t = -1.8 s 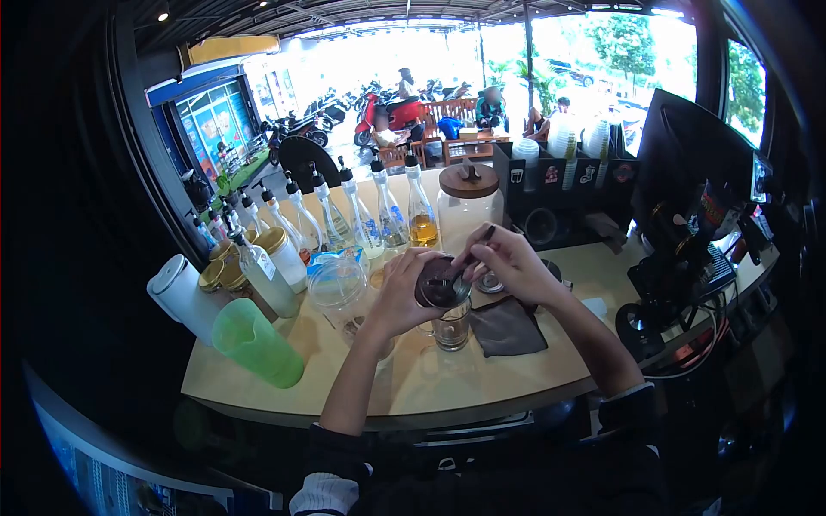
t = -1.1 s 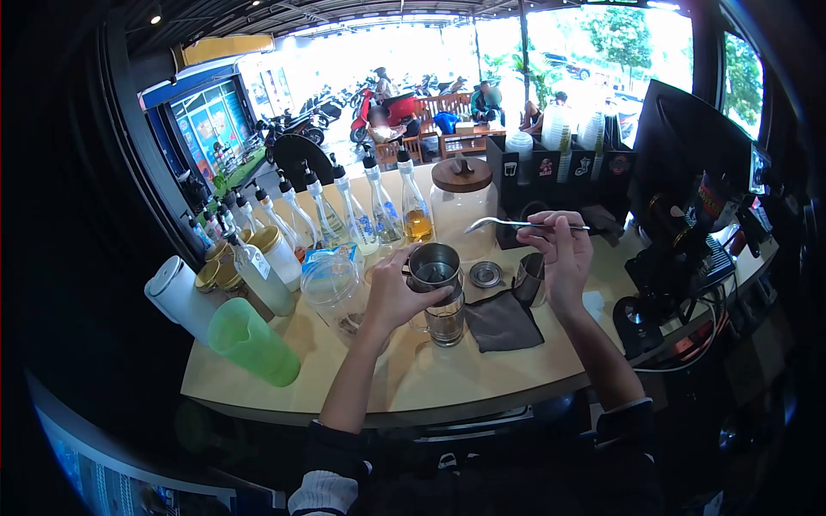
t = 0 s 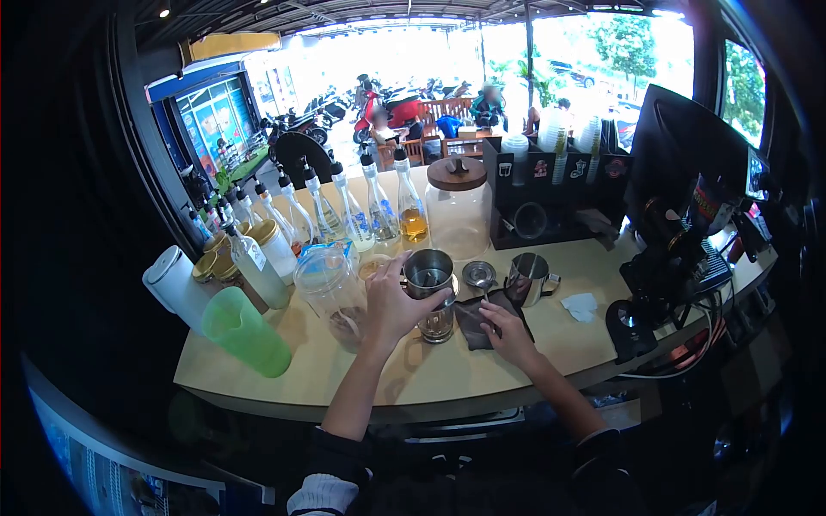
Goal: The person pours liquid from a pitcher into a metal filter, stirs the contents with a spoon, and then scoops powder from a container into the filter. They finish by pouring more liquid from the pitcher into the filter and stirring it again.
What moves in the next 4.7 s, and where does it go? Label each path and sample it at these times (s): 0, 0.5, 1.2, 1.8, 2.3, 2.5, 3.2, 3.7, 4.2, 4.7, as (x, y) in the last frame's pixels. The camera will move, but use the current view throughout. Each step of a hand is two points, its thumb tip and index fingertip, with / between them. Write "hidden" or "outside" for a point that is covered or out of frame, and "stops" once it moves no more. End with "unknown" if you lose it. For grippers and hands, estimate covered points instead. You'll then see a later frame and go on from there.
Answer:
clear plastic powder container: (333, 295) (333, 295) (333, 295) (345, 298) (349, 310) (351, 310) stops
left hand: (446, 289)/(407, 252) (450, 297)/(408, 259) (361, 332)/(320, 313) (359, 338)/(338, 301) (355, 349)/(335, 299) stops
right hand: (483, 323)/(481, 307) (483, 325)/(482, 311) (492, 314)/(492, 306) (328, 280)/(318, 271) (337, 303)/(337, 298) (348, 302)/(349, 296) (351, 311)/(348, 298) (350, 310)/(350, 309) stops

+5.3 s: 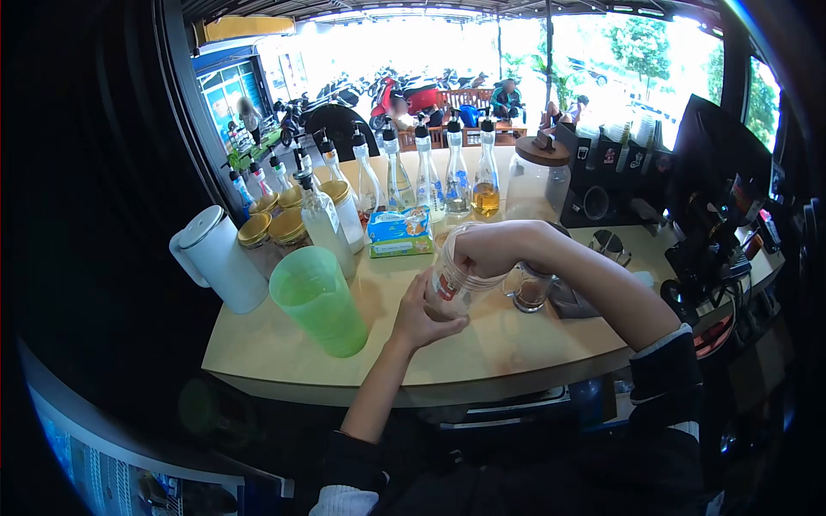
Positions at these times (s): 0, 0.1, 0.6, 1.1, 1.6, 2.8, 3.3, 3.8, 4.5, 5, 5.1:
clear plastic powder container: (460, 273) (460, 274) (460, 274) (458, 274) (456, 269) (433, 266) stops
white plastic spoon: hidden hidden hidden (472, 270) (483, 248) (565, 222) (577, 231) (575, 234) (578, 243) stops
right hand: (479, 269)/(473, 269) (480, 270)/(474, 270) (479, 266)/(471, 268) (492, 256)/(483, 259) (522, 237)/(504, 239) (605, 217)/(592, 218) (616, 231)/(604, 228) (613, 235)/(603, 229) (620, 244)/(610, 236) stops

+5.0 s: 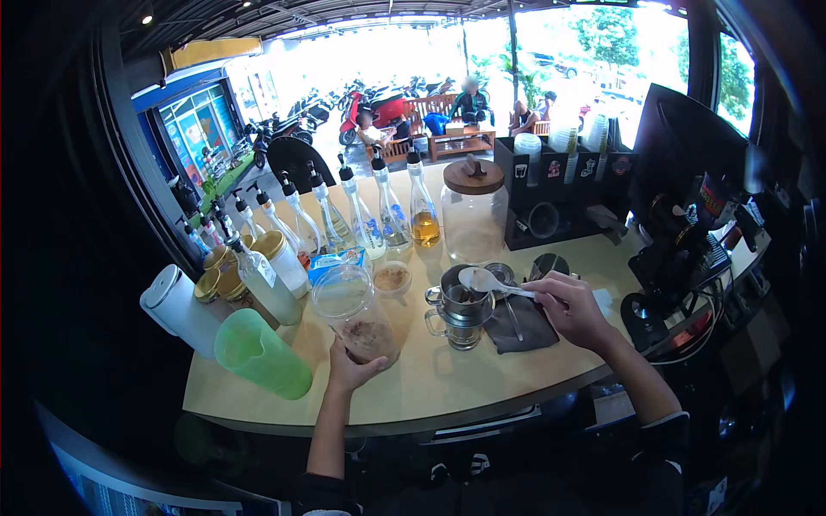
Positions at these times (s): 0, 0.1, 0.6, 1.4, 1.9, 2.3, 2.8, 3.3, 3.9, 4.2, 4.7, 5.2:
white plastic spoon: (498, 285) (496, 288) (422, 266) (362, 319) stops
small steel pitcher: (549, 266) (549, 266) (549, 266) (549, 266) (549, 266) (549, 266) (549, 266) (549, 266) (549, 266) (547, 279) (545, 257) (512, 241)
left hand: (387, 355)/(360, 319) (387, 356)/(360, 319) (386, 356)/(354, 319) (348, 347)/(305, 325) (460, 309)/(422, 267) (468, 321)/(449, 288) stops
right hand: (541, 292)/(526, 284) (539, 295)/(524, 285) (468, 272)/(449, 261) (406, 273)/(390, 263) (527, 286)/(523, 279) (540, 305)/(538, 289) (508, 301)/(514, 285) (501, 296)/(506, 285) (574, 271)/(574, 267) (569, 274)/(567, 280) (569, 237)/(574, 247) (529, 216)/(540, 217)

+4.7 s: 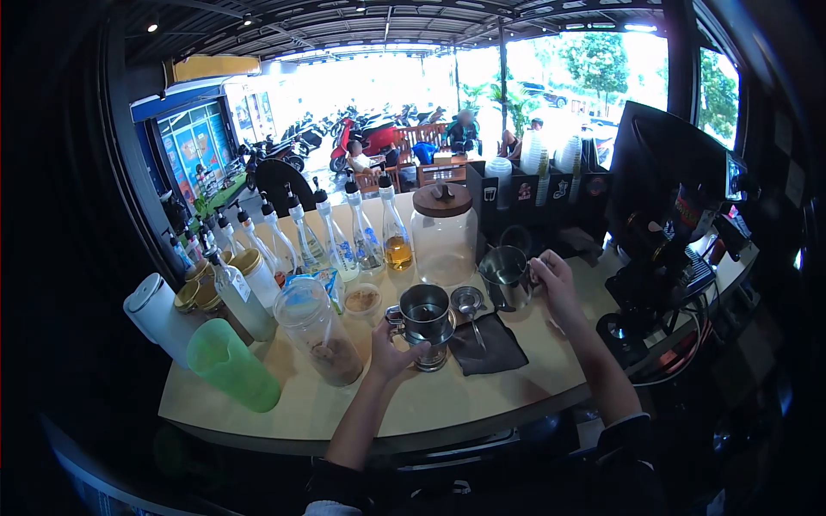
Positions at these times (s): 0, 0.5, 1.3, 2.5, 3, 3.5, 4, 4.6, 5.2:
small steel pitcher: (506, 276) (463, 257) (448, 262) stops
right hand: (532, 255)/(538, 266) (485, 234)/(496, 234) (458, 241)/(476, 235) (451, 246)/(470, 238) (448, 246)/(464, 238) (452, 246)/(470, 237) stops

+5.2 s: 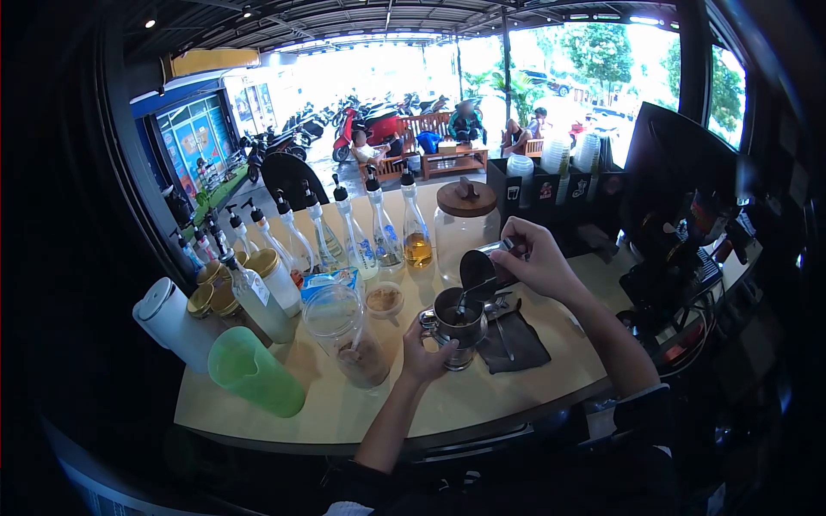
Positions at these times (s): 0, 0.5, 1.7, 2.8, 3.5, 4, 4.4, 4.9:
long metal spoon: (502, 337) (502, 337) (502, 337) (503, 329) (522, 273) (485, 291) (477, 305) (476, 301)
small steel pitcher: (485, 271) (488, 265) (521, 267) (540, 288) stops
right hand: (492, 253)/(511, 245) (496, 245)/(514, 240) (534, 242)/(545, 248) (512, 344)/(505, 338) (542, 286)/(533, 277) (490, 298)/(484, 292) (484, 310)/(480, 302) (485, 306)/(478, 301)

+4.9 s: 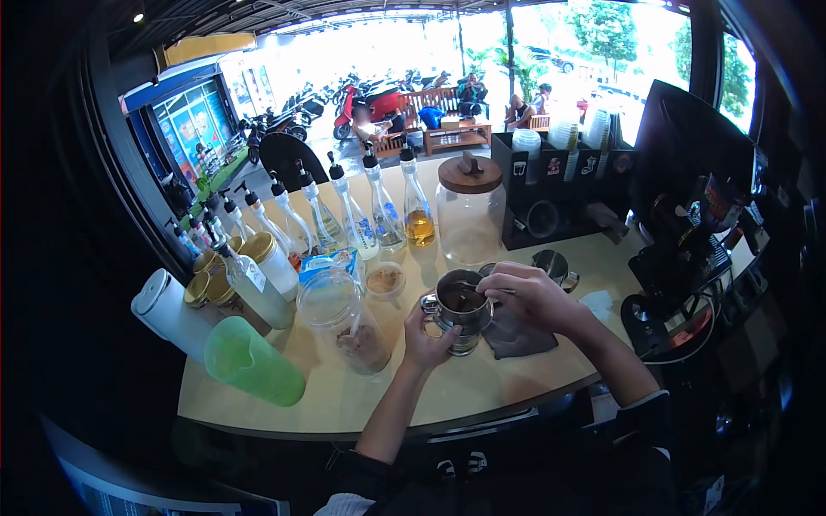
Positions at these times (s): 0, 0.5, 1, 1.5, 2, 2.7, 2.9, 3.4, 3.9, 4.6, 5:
long metal spoon: (480, 288) (476, 302) (480, 295) (477, 297) (472, 305) (476, 299) (488, 299) (499, 303) (498, 310) (513, 298) (512, 301)
left hand: (462, 323)/(443, 287) (462, 323)/(444, 287) (460, 324)/(442, 286) (461, 325)/(444, 288) (461, 324)/(444, 287) (463, 325)/(446, 288) (460, 330)/(442, 291) (483, 317)/(445, 274) (480, 324)/(450, 275) (468, 317)/(461, 259) (466, 319)/(462, 259)
right hand: (490, 292)/(483, 287) (491, 308)/(483, 298) (491, 304)/(485, 296) (490, 309)/(485, 297) (483, 318)/(479, 310) (488, 309)/(487, 302) (490, 303)/(491, 294) (506, 310)/(502, 298) (509, 317)/(503, 305) (522, 318)/(513, 302) (526, 318)/(513, 301)

